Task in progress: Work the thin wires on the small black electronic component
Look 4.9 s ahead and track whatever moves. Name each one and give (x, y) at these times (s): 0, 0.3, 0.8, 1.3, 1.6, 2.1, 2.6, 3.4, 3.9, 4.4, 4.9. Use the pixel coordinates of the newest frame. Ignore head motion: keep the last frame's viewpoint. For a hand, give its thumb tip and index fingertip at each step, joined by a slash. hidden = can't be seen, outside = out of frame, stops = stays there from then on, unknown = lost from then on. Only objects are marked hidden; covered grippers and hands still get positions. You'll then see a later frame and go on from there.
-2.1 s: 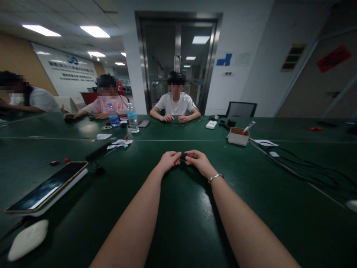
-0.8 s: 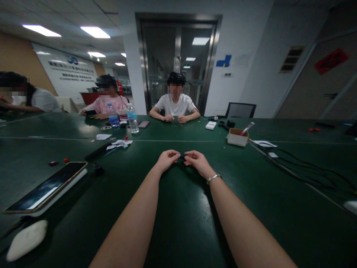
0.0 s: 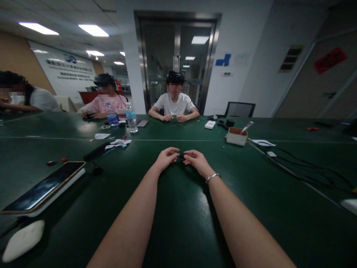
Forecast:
left hand: (180, 154)/(179, 151) (180, 152)/(177, 156) (178, 152)/(176, 153) (180, 153)/(177, 152) (179, 154)/(177, 154) (179, 152)/(177, 153) (178, 151)/(176, 158) (174, 147)/(173, 158) (177, 151)/(179, 152) (179, 152)/(177, 148) (179, 152)/(181, 151)
right hand: (184, 156)/(184, 153) (183, 157)/(184, 153) (184, 157)/(184, 153) (183, 157)/(184, 153) (184, 157)/(184, 153) (183, 157)/(184, 153) (182, 159)/(183, 154) (180, 161)/(177, 157) (183, 152)/(181, 153) (181, 158)/(180, 153) (180, 160)/(179, 156)

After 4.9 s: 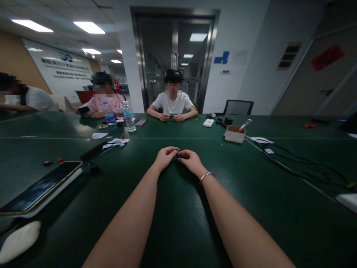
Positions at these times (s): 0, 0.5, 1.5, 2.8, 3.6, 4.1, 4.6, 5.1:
small black electronic component: (182, 156) (182, 156) (180, 156) (181, 154) (181, 156) (179, 157) (227, 161) (239, 164)
small silver connector: (178, 154) (178, 154) (176, 154) (177, 152) (178, 155) (172, 151) (173, 151) (200, 149)
left hand: (177, 151)/(180, 150) (178, 152)/(178, 150) (177, 151)/(177, 149) (175, 147)/(177, 148) (178, 154)/(176, 157) (171, 147)/(170, 156) (172, 147)/(171, 156) (200, 144)/(196, 152)
right hand: (178, 159)/(177, 154) (177, 160)/(177, 156) (178, 159)/(178, 156) (178, 157)/(177, 154) (179, 160)/(179, 156) (175, 160)/(176, 156) (223, 164)/(223, 162) (214, 150)/(210, 141)

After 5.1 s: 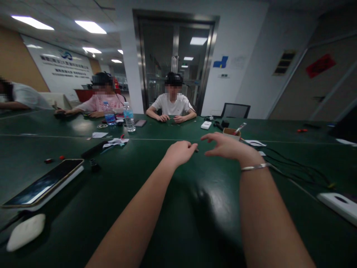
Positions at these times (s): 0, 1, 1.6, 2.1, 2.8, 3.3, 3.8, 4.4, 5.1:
small black electronic component: (232, 164) (253, 170) (251, 169) (254, 171) stops
small black electronic component: (95, 167) hidden (175, 155) (174, 155) (177, 155) (181, 154) (180, 155) (180, 155) (183, 155)
small silver connector: (196, 150) (259, 159) hidden hidden hidden (177, 153) (177, 155) (176, 155) (179, 154)
right hand: (209, 151)/(206, 142) (250, 162)/(254, 162) (249, 165)/(253, 165) unknown

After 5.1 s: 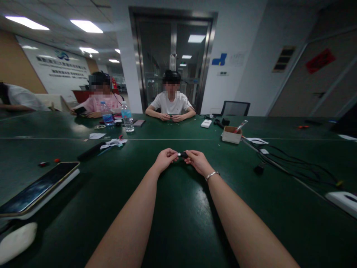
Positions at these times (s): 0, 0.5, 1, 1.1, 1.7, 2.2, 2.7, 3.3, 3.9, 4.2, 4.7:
left hand: (180, 154)/(177, 154) (180, 158)/(176, 154) (180, 154)/(178, 156) (180, 153)/(177, 157) (177, 149)/(175, 160) (172, 147)/(175, 159) (172, 147)/(175, 158) (176, 150)/(176, 155) (177, 152)/(176, 152) stops

